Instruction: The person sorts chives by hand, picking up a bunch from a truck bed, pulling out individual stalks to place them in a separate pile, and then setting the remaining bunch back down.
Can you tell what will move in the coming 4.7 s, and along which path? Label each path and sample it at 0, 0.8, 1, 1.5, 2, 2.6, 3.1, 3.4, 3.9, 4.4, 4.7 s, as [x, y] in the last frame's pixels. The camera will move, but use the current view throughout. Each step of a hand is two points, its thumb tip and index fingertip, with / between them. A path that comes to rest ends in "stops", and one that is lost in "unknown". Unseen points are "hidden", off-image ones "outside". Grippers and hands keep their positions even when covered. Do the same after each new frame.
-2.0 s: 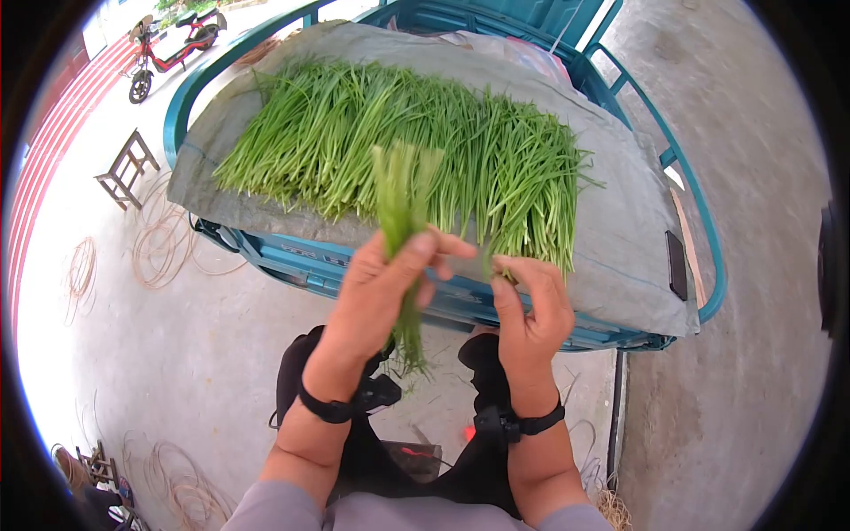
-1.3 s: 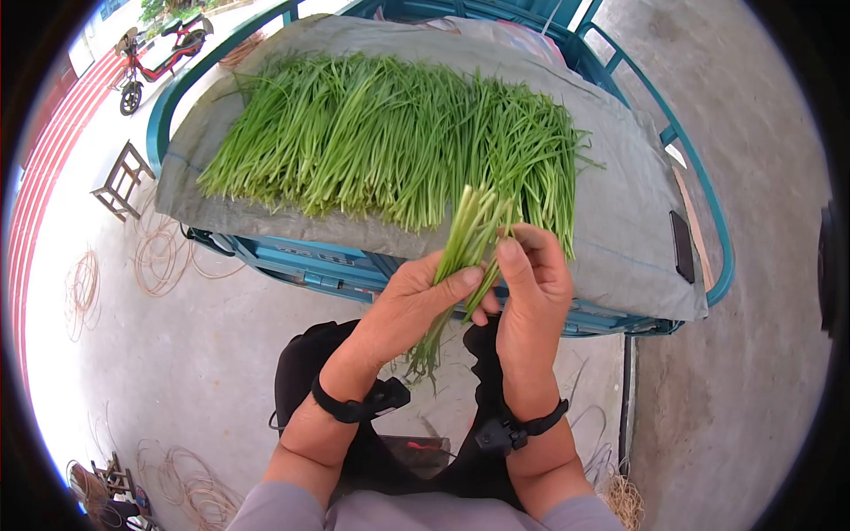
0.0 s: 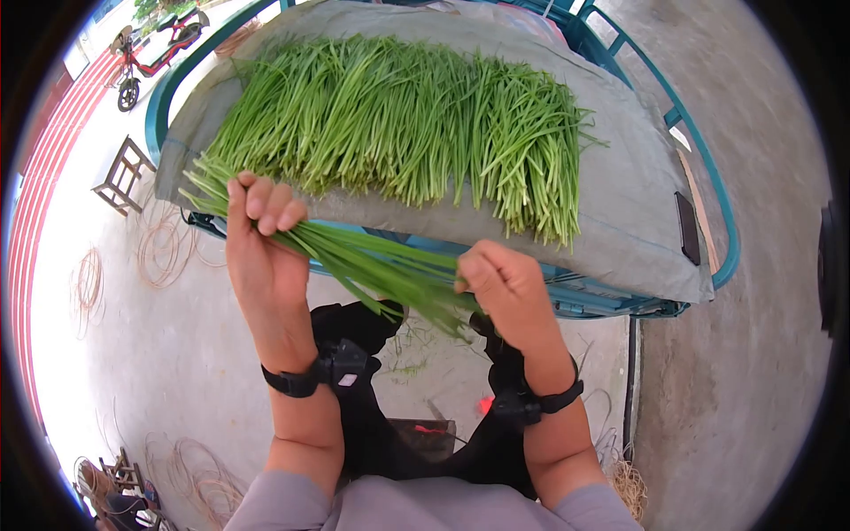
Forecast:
small bunch of green chives: [325, 248] [342, 254] [336, 254] [366, 241] [413, 227] [471, 248] [425, 252] [433, 254] [439, 254] [354, 237] [300, 239]
left hand: [231, 183]/[246, 182] [214, 195]/[222, 196] [208, 198]/[214, 198] [361, 179]/[392, 191] [434, 203]/[458, 207] [496, 241]/[508, 237] [420, 190]/[457, 214] [423, 191]/[467, 193] [433, 200]/[463, 190] [296, 172]/[327, 164] [213, 192]/[232, 174]
right hand: [465, 263]/[463, 274] [546, 250]/[534, 267] [591, 244]/[574, 251] [498, 189]/[495, 166] [497, 220]/[504, 207] [555, 224]/[533, 229] [491, 240]/[484, 208] [495, 224]/[490, 211] [480, 214]/[479, 196] [469, 238]/[473, 249] [512, 238]/[503, 271]

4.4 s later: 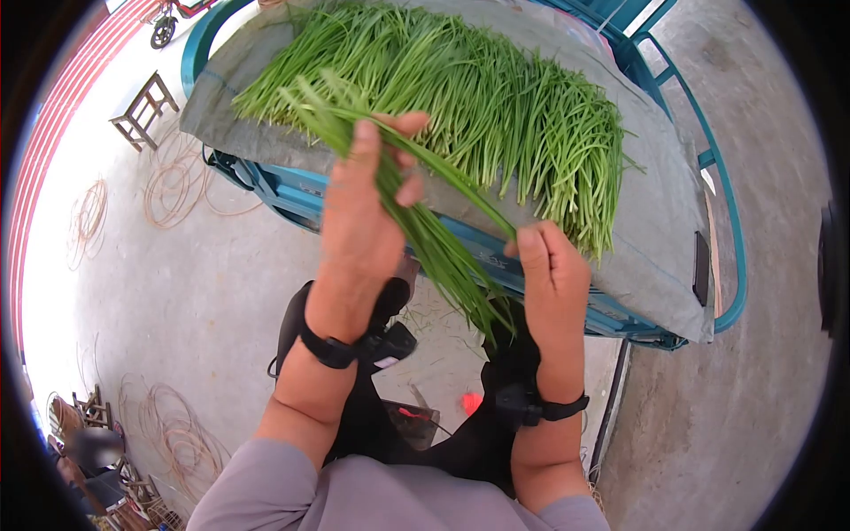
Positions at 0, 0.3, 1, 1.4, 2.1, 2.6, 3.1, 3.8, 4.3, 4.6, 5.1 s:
small bunch of green chives: [405, 206] [349, 195] [365, 213] [368, 220] [438, 226] [508, 337] [791, 190] [655, 202] stops
left hand: [357, 123]/[392, 122] [254, 127]/[281, 111] [235, 139]/[229, 158] [237, 140]/[230, 156] [473, 199]/[481, 227] [579, 323]/[560, 338] [575, 357]/[571, 354] [573, 266]/[573, 272] [571, 266]/[570, 271] [583, 278]/[580, 285] [591, 280]/[584, 293]
right hand: [522, 231]/[519, 243] [562, 241]/[545, 272] [629, 250]/[599, 284] [664, 259]/[624, 290] [556, 268]/[561, 238] [575, 295]/[573, 285] [769, 231]/[764, 229] [654, 244]/[668, 245] [615, 263]/[609, 278] [610, 273]/[598, 283] [614, 304]/[608, 306]

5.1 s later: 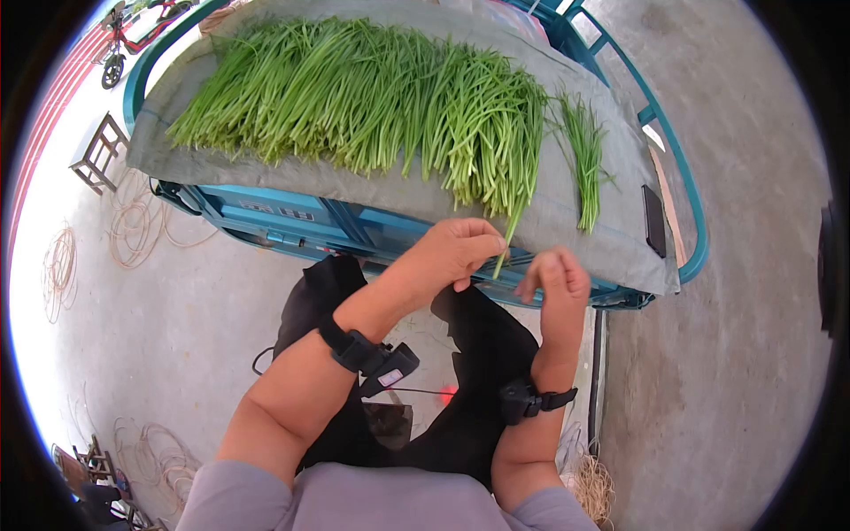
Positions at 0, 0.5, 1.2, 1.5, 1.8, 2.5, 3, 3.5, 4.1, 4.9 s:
thin bunch of green chives: [514, 219] [523, 217] [422, 230] [412, 230] [372, 215] [351, 233] [384, 229] [406, 239] [458, 269] [427, 232]
left hand: [503, 239]/[501, 255] [493, 235]/[496, 207] [313, 141]/[346, 136] [346, 146]/[383, 152] [244, 138]/[263, 148] [239, 145]/[248, 156] [360, 177]/[373, 209] [426, 210]/[436, 224] [491, 275]/[516, 240] [451, 209]/[476, 221]
right hand: [536, 261]/[532, 265] [514, 252]/[511, 231] [467, 276]/[480, 282] [461, 278]/[468, 290] [513, 274]/[508, 294] [618, 259]/[599, 262] [535, 213]/[535, 216] [566, 234]/[566, 221] [519, 281]/[528, 261] [460, 264]/[461, 234]

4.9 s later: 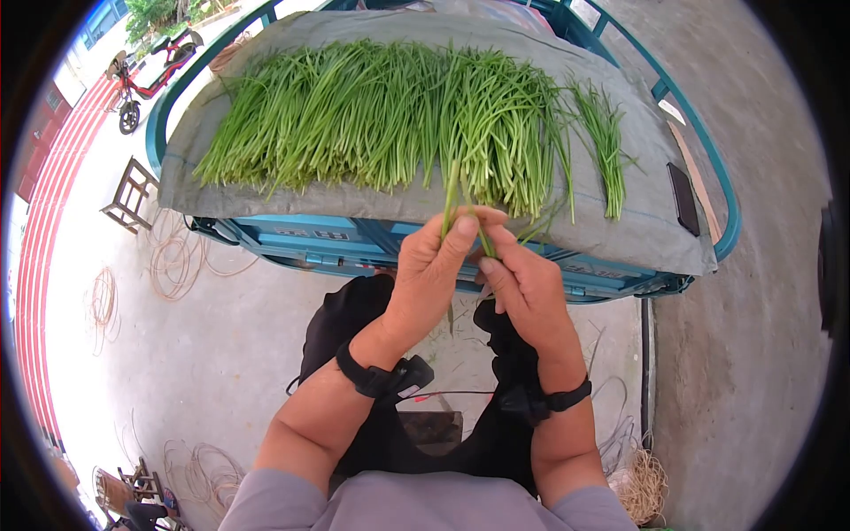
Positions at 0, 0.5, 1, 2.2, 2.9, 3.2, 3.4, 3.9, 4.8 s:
thin bunch of green chives: [449, 239] [381, 244] [350, 248] [474, 276] [433, 251] [443, 253] [406, 242] [352, 246] [296, 238]
left hand: [465, 215]/[494, 223] [297, 172]/[325, 179] [281, 173]/[304, 180] [516, 279]/[532, 236] [444, 212]/[476, 219] [451, 212]/[485, 220] [386, 188]/[422, 202] [254, 181]/[269, 189] [234, 191]/[257, 196]
right hand: [486, 267]/[483, 237] [507, 271]/[513, 279] [612, 233]/[600, 239] [498, 287]/[522, 279] [478, 250]/[481, 214] [478, 241]/[481, 220] [484, 243]/[488, 233] [572, 238]/[566, 257] [659, 251]/[638, 263]

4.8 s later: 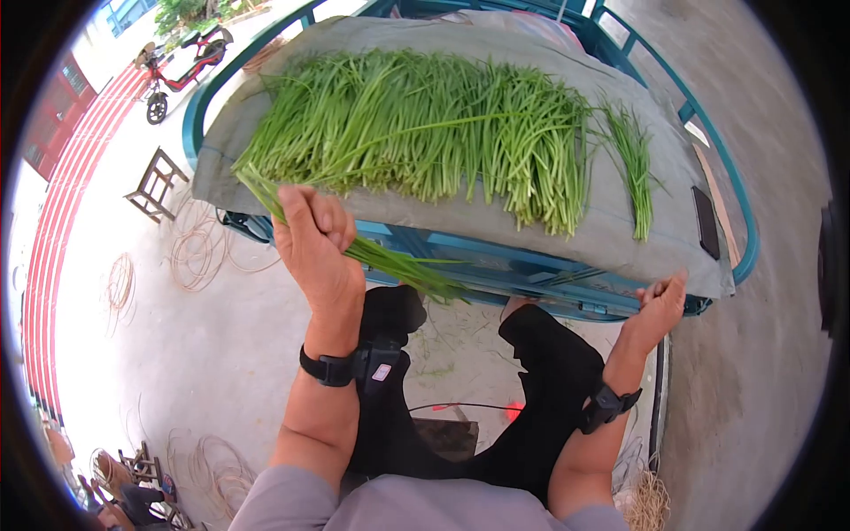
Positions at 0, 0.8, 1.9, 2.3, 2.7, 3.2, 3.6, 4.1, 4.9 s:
thin bunch of green chives: [348, 242] [346, 232] [414, 241] [481, 274] [478, 269] [475, 270] [520, 285] [521, 280] [408, 253]
left hand: [287, 189]/[310, 196] [274, 137]/[294, 133] [432, 149]/[441, 127] [513, 231]/[524, 211] [512, 227]/[521, 210] [513, 230]/[523, 212] [568, 279]/[584, 241] [564, 260]/[574, 266] [303, 180]/[309, 173]
right hand: [682, 273]/[662, 284] [654, 254]/[632, 252] [608, 243]/[609, 238] [577, 249]/[588, 227] [581, 239]/[588, 222] [630, 242]/[630, 229] [599, 271]/[609, 256] [578, 266]/[572, 240] [571, 250]/[558, 268]

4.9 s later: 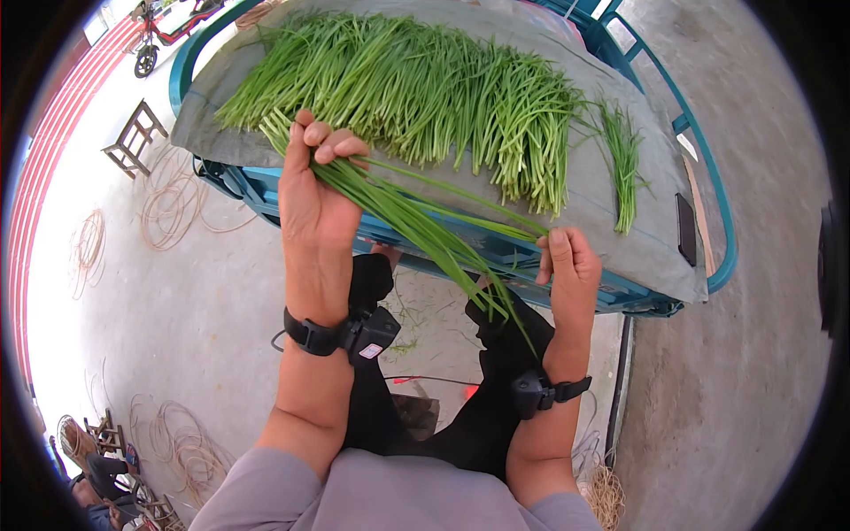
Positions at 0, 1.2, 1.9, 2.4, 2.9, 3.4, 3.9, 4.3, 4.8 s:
thin bunch of green chives: [392, 210] [379, 207] [403, 199] [486, 248] [459, 216] [295, 197] [291, 182] [323, 169] [381, 171]
left hand: [291, 125]/[300, 116] [366, 118]/[392, 124] [450, 164]/[459, 169] [527, 261]/[536, 239] [488, 177]/[501, 194] [174, 151]/[195, 136] [267, 106]/[296, 107] [336, 109]/[355, 120] [427, 141]/[430, 143]
right hand: [557, 229]/[542, 246] [553, 222]/[569, 214] [602, 239]/[609, 233] [573, 252]/[582, 238] [497, 250]/[501, 235] [511, 253]/[511, 269] [548, 196]/[561, 177] [504, 159]/[507, 137] [574, 170]/[582, 158]

